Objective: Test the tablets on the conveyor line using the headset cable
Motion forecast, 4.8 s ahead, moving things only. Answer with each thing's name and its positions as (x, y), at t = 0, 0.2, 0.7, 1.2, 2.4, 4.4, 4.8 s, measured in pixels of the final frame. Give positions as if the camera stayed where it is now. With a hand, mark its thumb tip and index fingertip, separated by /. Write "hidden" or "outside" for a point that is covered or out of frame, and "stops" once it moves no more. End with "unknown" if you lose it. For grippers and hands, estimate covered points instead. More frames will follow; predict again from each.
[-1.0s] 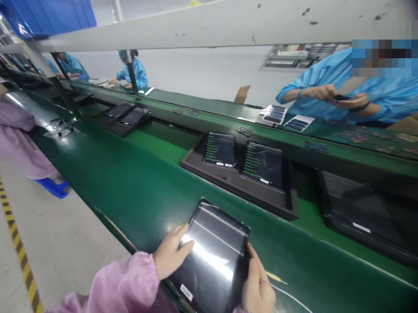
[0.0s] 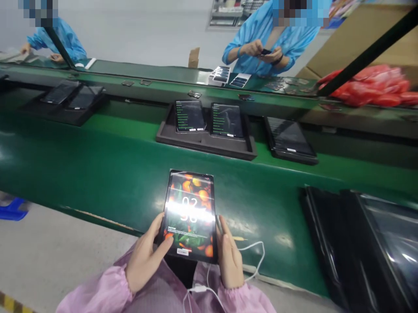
black tablet: (190, 214) (189, 211) (180, 202) stops
white headset cable: (260, 259) (260, 255) (256, 193) (248, 180) (243, 176) (261, 228) (279, 239)
left hand: (168, 233)/(163, 212) (170, 227)/(164, 205) (183, 139)/(186, 135) (191, 115)/(193, 112) (193, 118)/(197, 117) (172, 222)/(185, 215) (171, 203)/(176, 186)
right hand: (224, 232)/(220, 216) (224, 227)/(220, 211) (247, 138)/(243, 139) (243, 129)/(241, 130) (241, 125)/(239, 129) (320, 280)/(292, 268) (243, 219)/(233, 217)

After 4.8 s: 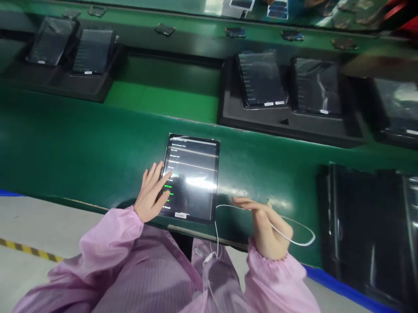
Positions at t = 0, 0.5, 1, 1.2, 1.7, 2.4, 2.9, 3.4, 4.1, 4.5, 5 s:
black tablet: (191, 178) (191, 178) (189, 178) (189, 178) (185, 176) (182, 173) (180, 171) (181, 175) (189, 177) stops
white headset cable: (300, 242) (279, 219) (268, 190) (267, 205) (262, 218) (258, 218) (255, 216) (257, 218) (270, 218) (237, 192) (231, 185)
left hand: (166, 190)/(171, 171) (166, 182)/(172, 166) (164, 198)/(163, 175) (162, 203)/(162, 182) (159, 204)/(158, 183) (152, 191)/(153, 173) (151, 192)/(145, 164) (160, 169)/(162, 153) (167, 189)/(167, 167) (179, 214)/(166, 178) (179, 217)/(166, 179)
right hand: (254, 211)/(240, 209) (231, 192)/(221, 185) (222, 171)/(221, 167) (220, 180)/(218, 175) (214, 180)/(213, 175) (212, 178)/(211, 173) (209, 177)/(208, 173) (211, 178)/(210, 174) (240, 174)/(234, 164) (236, 135)/(228, 145) (217, 124)/(220, 123)

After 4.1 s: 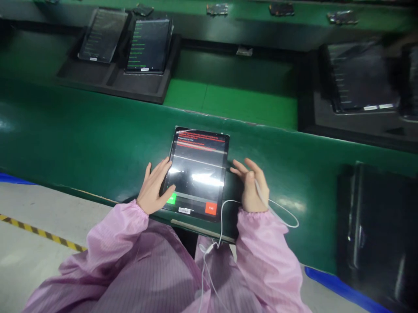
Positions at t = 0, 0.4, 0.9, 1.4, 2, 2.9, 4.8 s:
white headset cable: (284, 219) (247, 190) (240, 182) (245, 176) (242, 173) (235, 178) hidden
left hand: (173, 185)/(173, 162) (185, 209)/(172, 173) (185, 212)/(172, 174) (182, 213)/(171, 176) (181, 210)/(171, 174) (185, 211)/(165, 170) (172, 196)/(167, 172)
right hand: (252, 171)/(246, 160) (250, 129)/(240, 140) (229, 116)/(231, 115) (231, 110)/(229, 116) (229, 108)/(222, 115) (224, 120)/(218, 119) unknown

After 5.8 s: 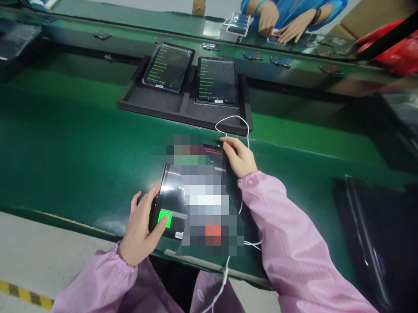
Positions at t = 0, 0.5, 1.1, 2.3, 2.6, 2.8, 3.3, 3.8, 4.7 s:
black tablet: (191, 191) (192, 192) (192, 193) (196, 189) (199, 189) (197, 189) (196, 200) (195, 210) (192, 199)
white headset cable: (240, 204) (241, 205) (237, 199) (285, 178) (295, 182) (284, 179) (284, 177) (276, 181) (287, 181)
left hand: (164, 213)/(159, 185) (164, 213)/(158, 185) (187, 236)/(154, 185) (178, 210)/(162, 176) (179, 185)/(169, 157) (176, 184)/(169, 158) (169, 197)/(165, 172) (165, 207)/(163, 181) (168, 178)/(177, 162)
right hand: (224, 144)/(219, 140) (224, 145)/(219, 140) (216, 140)/(221, 145) (270, 166)/(261, 173) (264, 164)/(250, 172) (262, 164)/(249, 173) (257, 184)/(247, 193) (248, 189)/(243, 196) (260, 191)/(248, 196)

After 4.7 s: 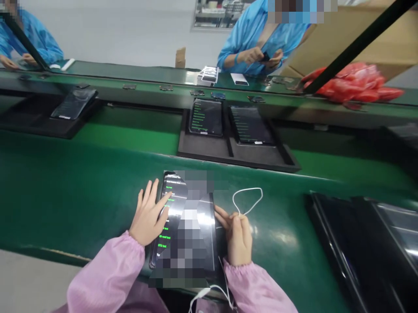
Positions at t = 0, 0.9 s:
left hand: (163, 206)/(171, 192) (163, 217)/(172, 199)

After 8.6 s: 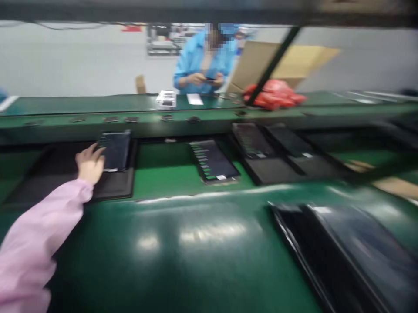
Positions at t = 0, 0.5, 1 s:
black tablet: (366, 252) outside (417, 285)
left hand: (102, 157)/(106, 148) (352, 300)/(343, 276) unknown

